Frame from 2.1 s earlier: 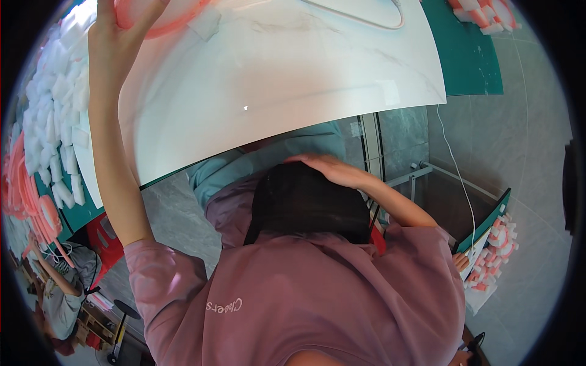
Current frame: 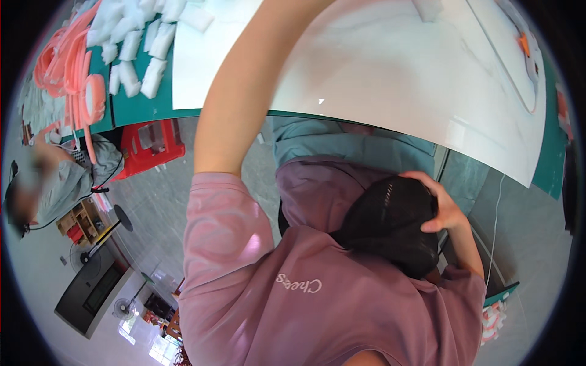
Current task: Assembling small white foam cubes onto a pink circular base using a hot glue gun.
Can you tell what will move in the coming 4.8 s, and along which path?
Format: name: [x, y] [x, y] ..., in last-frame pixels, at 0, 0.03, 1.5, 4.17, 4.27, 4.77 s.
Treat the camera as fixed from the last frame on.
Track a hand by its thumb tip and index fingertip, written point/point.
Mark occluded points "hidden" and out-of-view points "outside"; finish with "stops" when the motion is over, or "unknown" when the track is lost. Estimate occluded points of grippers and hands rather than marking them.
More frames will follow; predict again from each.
right hand: [423, 232]/[400, 176] [421, 227]/[400, 173] [406, 215]/[377, 179] [384, 221]/[371, 204] [386, 214]/[370, 201] [392, 220]/[385, 210]

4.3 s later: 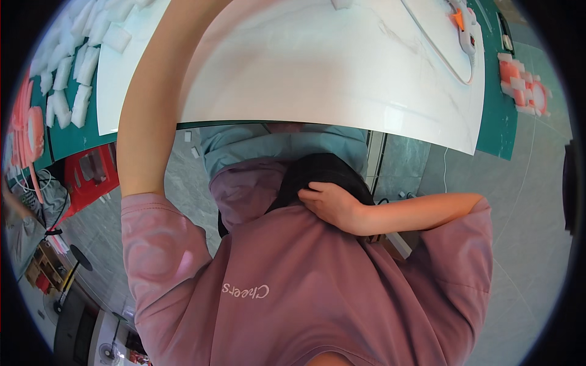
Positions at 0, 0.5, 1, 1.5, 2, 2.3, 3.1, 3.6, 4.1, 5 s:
pink foam ring with white cubes attached: hidden outside outside outside outside outside [486, 79] [498, 134] [514, 146] [514, 146]
right hand: [326, 208]/[308, 198] [333, 213]/[324, 204] [330, 214]/[327, 207] outside outside outside [493, 100]/[488, 82] [495, 143]/[501, 153] [395, 210]/[401, 201] [343, 230]/[347, 227]

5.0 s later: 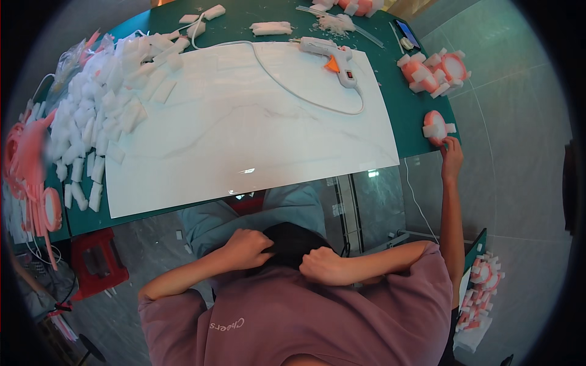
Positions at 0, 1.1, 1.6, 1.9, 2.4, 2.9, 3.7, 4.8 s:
left hand: [272, 256]/[263, 250] [268, 245]/[286, 234] [268, 266]/[279, 239] [265, 269]/[278, 239] [241, 257]/[256, 246] unknown
right hand: [312, 273]/[315, 271] [363, 295]/[357, 290] [363, 301]/[360, 295] [350, 263]/[348, 266] [291, 237]/[286, 239] [298, 239]/[290, 242] [296, 239]/[289, 246] [310, 263]/[290, 244]

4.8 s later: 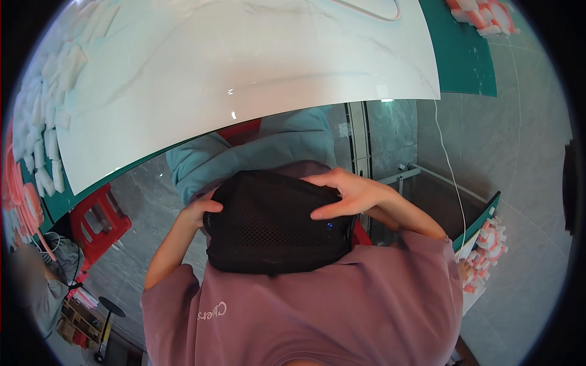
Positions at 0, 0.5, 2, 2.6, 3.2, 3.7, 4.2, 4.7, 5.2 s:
pink circular foam base: [32, 206] [32, 206] [38, 188] hidden [177, 62] [186, 60] [188, 67] [191, 56] [193, 54]
left hand: [214, 203]/[240, 186] [213, 221]/[240, 190] [31, 173]/[17, 204] unknown
right hand: [316, 217]/[291, 187] [338, 237]/[286, 188] [264, 197]/[261, 171] [227, 156]/[194, 129] [194, 61]/[202, 43] [204, 68]/[214, 55] [244, 203]/[262, 193] outside/[416, 345] outside

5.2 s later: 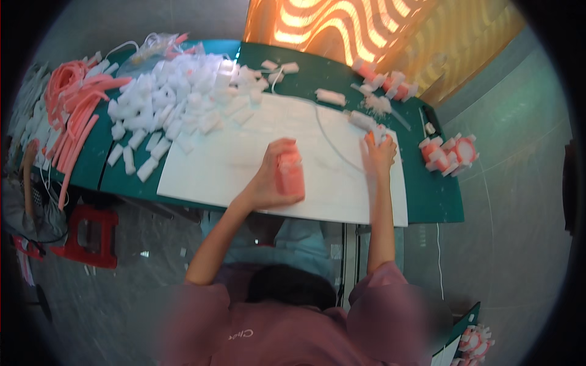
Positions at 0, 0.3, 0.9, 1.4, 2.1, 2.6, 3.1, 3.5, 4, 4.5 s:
pink circular foam base: [290, 173] [290, 165] [273, 155] [284, 161] [282, 174] [263, 161] [290, 115] [294, 110] [287, 111] hidden
white hot glue gun with orange trigger: [375, 129] [373, 123] [366, 119] [372, 124] [372, 132] [365, 121] [369, 109] [353, 86] [344, 92] [347, 94]
left hand: [300, 195]/[292, 147] [300, 185]/[289, 136] [284, 162]/[269, 121] [293, 173]/[277, 129] [297, 194]/[283, 150] [282, 181]/[254, 142] [296, 133]/[293, 93] [299, 128]/[290, 89] [293, 127]/[288, 88] unknown
right hand: [365, 136]/[384, 133] [363, 134]/[373, 124] [359, 130]/[366, 126] [363, 135]/[383, 129] [360, 142]/[378, 146] [352, 138]/[373, 136] [349, 125]/[376, 119] [339, 107]/[363, 94] [339, 117]/[357, 96] [348, 120]/[361, 99]

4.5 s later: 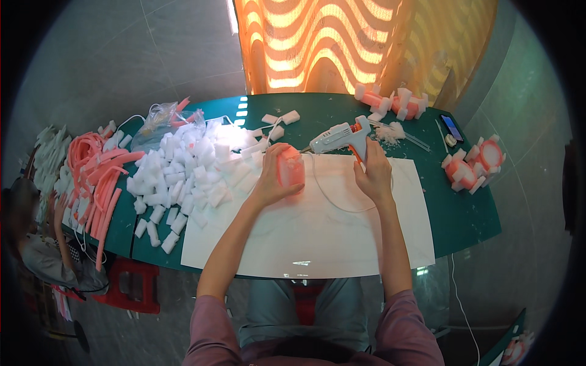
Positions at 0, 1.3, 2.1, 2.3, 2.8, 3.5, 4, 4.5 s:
pink circular foam base: hidden [289, 166] [300, 160] [298, 159] [309, 169] [307, 174] [299, 175] [298, 177]
white hot glue gun with orange trigger: [350, 137] [350, 136] [394, 161] [396, 165] stops
small white foam cube: hidden hidden hidden hidden [196, 144] [326, 144] [309, 160] [303, 160]
right hand: [357, 165]/[366, 138] [360, 165]/[369, 136] [388, 161]/[408, 156] [276, 160]/[274, 142] [195, 159]/[196, 147] [327, 157]/[330, 138] [321, 168]/[312, 156] [318, 170]/[308, 160]

